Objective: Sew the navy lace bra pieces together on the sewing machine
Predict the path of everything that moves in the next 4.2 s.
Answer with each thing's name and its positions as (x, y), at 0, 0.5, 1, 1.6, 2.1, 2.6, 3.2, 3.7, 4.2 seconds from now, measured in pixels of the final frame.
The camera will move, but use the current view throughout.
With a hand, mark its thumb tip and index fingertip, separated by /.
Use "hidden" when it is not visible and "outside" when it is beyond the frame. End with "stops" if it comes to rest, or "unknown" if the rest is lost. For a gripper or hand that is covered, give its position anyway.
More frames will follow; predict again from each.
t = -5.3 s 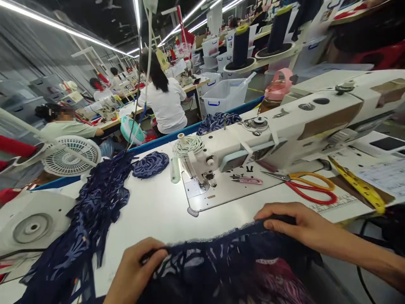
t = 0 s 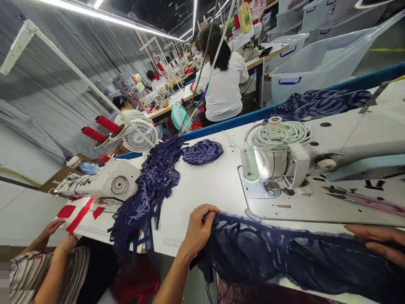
navy lace bra: (282, 253) (283, 255) (290, 255) (284, 253) (278, 252) (287, 257) (193, 211) (223, 222) (225, 221)
left hand: (213, 211)/(220, 213) (214, 211)/(219, 214) (215, 211)/(218, 213) (210, 212)/(214, 213) (246, 222)/(248, 211) (303, 237)/(318, 235) (218, 235)/(225, 227) (264, 226)/(268, 217) (262, 220)/(267, 209)

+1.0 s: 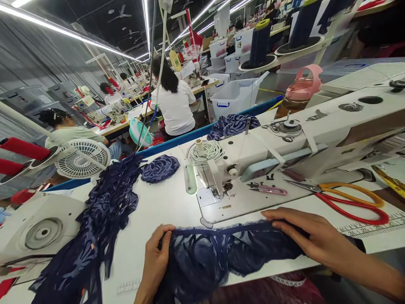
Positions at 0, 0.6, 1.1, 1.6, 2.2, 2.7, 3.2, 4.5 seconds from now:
navy lace bra: (229, 251) (224, 251) (220, 252) (227, 254) (143, 239) (180, 238) (182, 237) (190, 240)
left hand: (172, 229)/(175, 230) (167, 232)/(172, 231) (197, 232)/(198, 221) (235, 231)/(243, 226) (168, 258)/(173, 246) (213, 229)/(215, 220) (212, 224)/(215, 213) (202, 198)/(204, 198)
right hand: (276, 220)/(263, 214) (289, 226)/(272, 220) (263, 219)/(252, 213) (265, 230)/(253, 223) (178, 216)/(175, 223) (225, 207)/(212, 209) (232, 205)/(220, 205) (217, 213)/(218, 213)

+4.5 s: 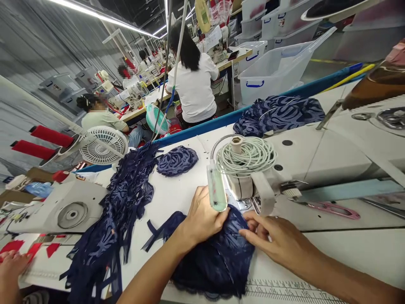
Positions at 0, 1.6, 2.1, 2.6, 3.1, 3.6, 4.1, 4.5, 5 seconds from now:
navy lace bra: (209, 253) (212, 247) (207, 244) (206, 244) (208, 245) (214, 251) (213, 252) (211, 258) (213, 255)
right hand: (243, 226)/(245, 226) (251, 228)/(248, 225) (260, 217)/(248, 215) (273, 214)/(253, 210) (271, 234)/(246, 230) (250, 222)/(244, 221) (246, 221)/(239, 221) (246, 228)/(234, 225) (236, 221)/(230, 224)

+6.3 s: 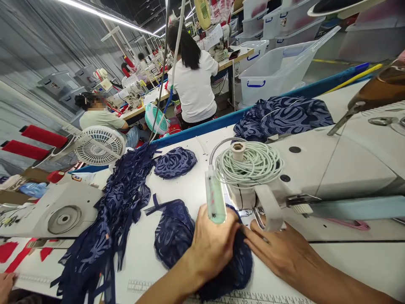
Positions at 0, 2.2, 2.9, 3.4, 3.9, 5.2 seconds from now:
navy lace bra: (201, 247) (198, 231) (199, 224) (202, 224) (199, 218) (206, 230)
left hand: (233, 221)/(237, 217) (231, 219)/(242, 218) (264, 266)/(248, 232) (252, 251)/(245, 225) (246, 236)/(244, 219) (247, 236)/(251, 233)
right hand: (255, 232)/(250, 239) (264, 226)/(242, 217) (262, 245)/(266, 258) (271, 243)/(263, 254) (265, 234)/(248, 226) (269, 221)/(269, 234)

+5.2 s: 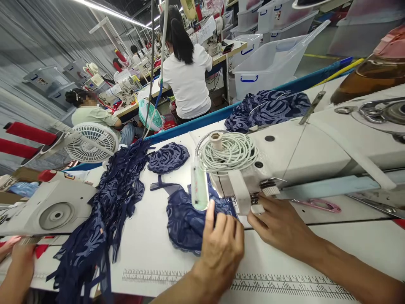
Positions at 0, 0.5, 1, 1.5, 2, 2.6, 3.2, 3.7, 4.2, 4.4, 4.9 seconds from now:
navy lace bra: (196, 220) (196, 217) (193, 213) (192, 213) (185, 206) (196, 217) (195, 215) (193, 212) (191, 205) (190, 201) (187, 212)
left hand: (233, 223)/(237, 220) (242, 234)/(236, 209) (234, 222)/(232, 204) (227, 217)/(232, 211) (214, 201)/(219, 207) (247, 237)/(237, 215) (236, 224)/(233, 205) (225, 216)/(234, 208) unknown
right hand: (253, 208)/(253, 221) (249, 221)/(238, 221) (251, 217)/(233, 210) (254, 209)/(259, 226) (248, 215)/(234, 214) (251, 225)/(248, 237) (253, 221)/(235, 217) (252, 217)/(234, 211) (252, 216)/(242, 218) (253, 213)/(237, 211) (247, 210)/(236, 209)

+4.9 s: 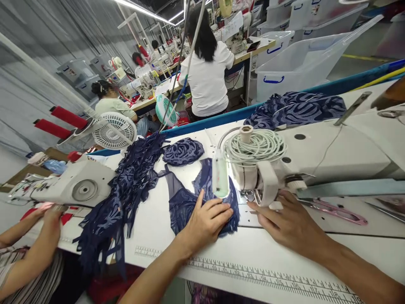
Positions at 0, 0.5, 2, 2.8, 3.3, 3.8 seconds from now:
navy lace bra: (199, 203) (195, 224) (259, 238) (258, 227) (259, 226) (256, 226)
left hand: (226, 218)/(234, 212) (225, 256)/(221, 242) (232, 303)/(221, 255) (267, 263)/(258, 226) (269, 265)/(261, 230) (253, 247)/(260, 236)
right hand: (262, 208)/(250, 206) (239, 222)/(227, 228) outside/(346, 277) (267, 221)/(256, 221) (247, 203)/(255, 208) (270, 218)/(258, 221)

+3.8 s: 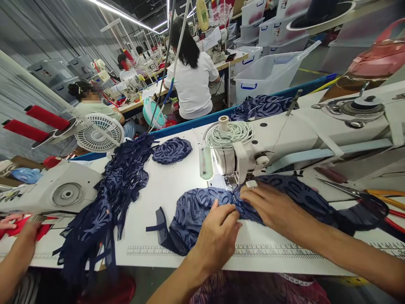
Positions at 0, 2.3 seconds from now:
left hand: (237, 225)/(243, 215) (311, 260)/(321, 255)

